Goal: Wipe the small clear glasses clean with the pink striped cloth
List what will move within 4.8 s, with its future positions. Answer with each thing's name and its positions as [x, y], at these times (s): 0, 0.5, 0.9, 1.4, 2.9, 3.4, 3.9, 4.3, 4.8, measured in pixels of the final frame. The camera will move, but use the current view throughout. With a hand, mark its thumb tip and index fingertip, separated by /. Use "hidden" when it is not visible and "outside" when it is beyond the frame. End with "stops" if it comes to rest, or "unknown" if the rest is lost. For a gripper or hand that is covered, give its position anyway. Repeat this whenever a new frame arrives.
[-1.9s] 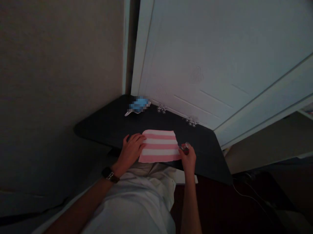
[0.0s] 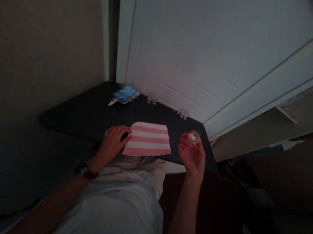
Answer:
small clear stemmed glass: [195, 137] [196, 136] [191, 135] [184, 135] [142, 135] [142, 135] [170, 141] [149, 130] [146, 131]
right hand: [198, 139]/[194, 133] [201, 137]/[195, 129] [198, 137]/[190, 128] [188, 138]/[182, 130] [139, 139]/[141, 133] [139, 139]/[141, 133] [168, 143]/[167, 139] [147, 135]/[147, 128] [147, 134]/[145, 129]

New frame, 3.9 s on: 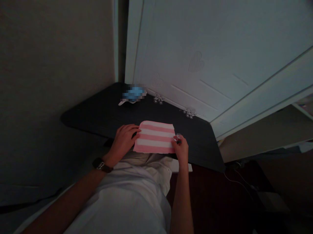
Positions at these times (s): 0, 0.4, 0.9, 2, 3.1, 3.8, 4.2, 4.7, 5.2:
small clear stemmed glass: [177, 139] [156, 128] [154, 129] [154, 121] [160, 137] [151, 135] [158, 141] [177, 146] [170, 149]
left hand: [139, 134]/[142, 132] [139, 135]/[142, 131] [138, 136]/[142, 132] [138, 132]/[144, 127] [133, 137]/[140, 133] [136, 137]/[142, 134] [136, 138]/[139, 136] [136, 138]/[140, 137] [136, 144]/[139, 145]
right hand: [174, 141]/[174, 137] [155, 133]/[154, 127] [154, 132]/[153, 127] [154, 125]/[152, 120] [158, 141]/[157, 136] [149, 139]/[148, 134] [157, 144]/[157, 141] [173, 148]/[175, 146] [167, 150]/[168, 149]

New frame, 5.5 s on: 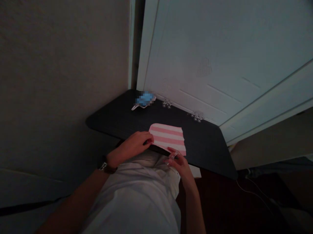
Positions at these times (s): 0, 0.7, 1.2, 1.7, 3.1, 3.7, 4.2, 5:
pink and white striped cloth: [167, 138] [173, 144] [167, 147] [166, 147] [166, 142] [167, 143] [166, 143] [167, 140]
small clear stemmed glass: [173, 157] [202, 139] [192, 140] [160, 131] [168, 134] [191, 142] [191, 147] [181, 160]
left hand: [151, 143]/[153, 144] [165, 126]/[167, 125] [151, 133]/[153, 132] [150, 136]/[152, 132] [150, 135]/[152, 133] [149, 137]/[152, 135] [153, 143]/[156, 144] [160, 145]/[161, 145]
right hand: [170, 160]/[169, 153] [198, 142]/[196, 137] [187, 142]/[186, 139] [159, 133]/[159, 128] [168, 137]/[167, 132] [188, 144]/[188, 140] [188, 148]/[188, 145] [180, 171]/[177, 164]

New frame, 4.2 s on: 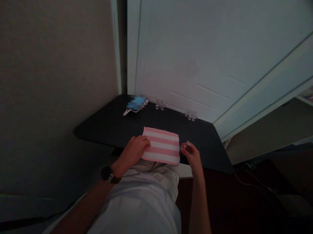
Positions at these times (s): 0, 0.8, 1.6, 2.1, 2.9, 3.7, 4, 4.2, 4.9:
small clear stemmed glass: [185, 147] [176, 161] [188, 157] [190, 129] [149, 134] [175, 134] [176, 130] [172, 130] [150, 138]
left hand: [147, 147]/[150, 148] [154, 148]/[155, 148] [150, 143]/[150, 146] [152, 130]/[153, 128] [143, 140]/[145, 140] [143, 140]/[144, 139] [144, 136]/[146, 134] [142, 138]/[144, 134] [143, 143]/[143, 142]
right hand: [183, 148]/[183, 146] [176, 172]/[173, 165] [188, 161]/[186, 156] [188, 134]/[187, 129] [148, 137]/[147, 133] [174, 136]/[174, 133] [175, 132]/[174, 129] [173, 130]/[170, 128] [150, 140]/[147, 136]

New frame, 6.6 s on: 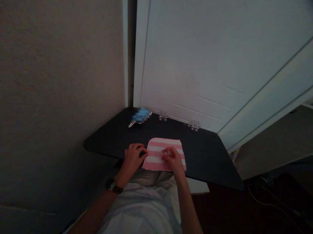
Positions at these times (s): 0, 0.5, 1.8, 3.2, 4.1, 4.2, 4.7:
small clear stemmed glass: [166, 154] [170, 156] [196, 134] [189, 125] hidden hidden hidden
right hand: [166, 155]/[165, 151] [167, 155]/[168, 155] [193, 133]/[192, 132] [188, 131]/[185, 127] [171, 125]/[167, 119] [168, 125]/[165, 119] [168, 125]/[165, 118]

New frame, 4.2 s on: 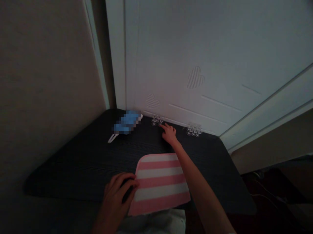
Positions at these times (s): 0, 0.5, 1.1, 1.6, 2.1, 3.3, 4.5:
small clear stemmed glass: [161, 122] [163, 122] [156, 151] [148, 161] [148, 156] [183, 156] [150, 162]
left hand: [137, 187]/[138, 184] [136, 188]/[138, 186] [135, 190]/[137, 183] [134, 174]/[142, 172] [138, 168]/[144, 165] [138, 174]/[145, 170] [134, 176]/[144, 171]
right hand: [165, 134]/[160, 125] [165, 135]/[161, 125] [159, 157]/[156, 155] [146, 160]/[146, 162] [146, 154]/[144, 157] [182, 154]/[183, 157] [147, 163]/[151, 164]

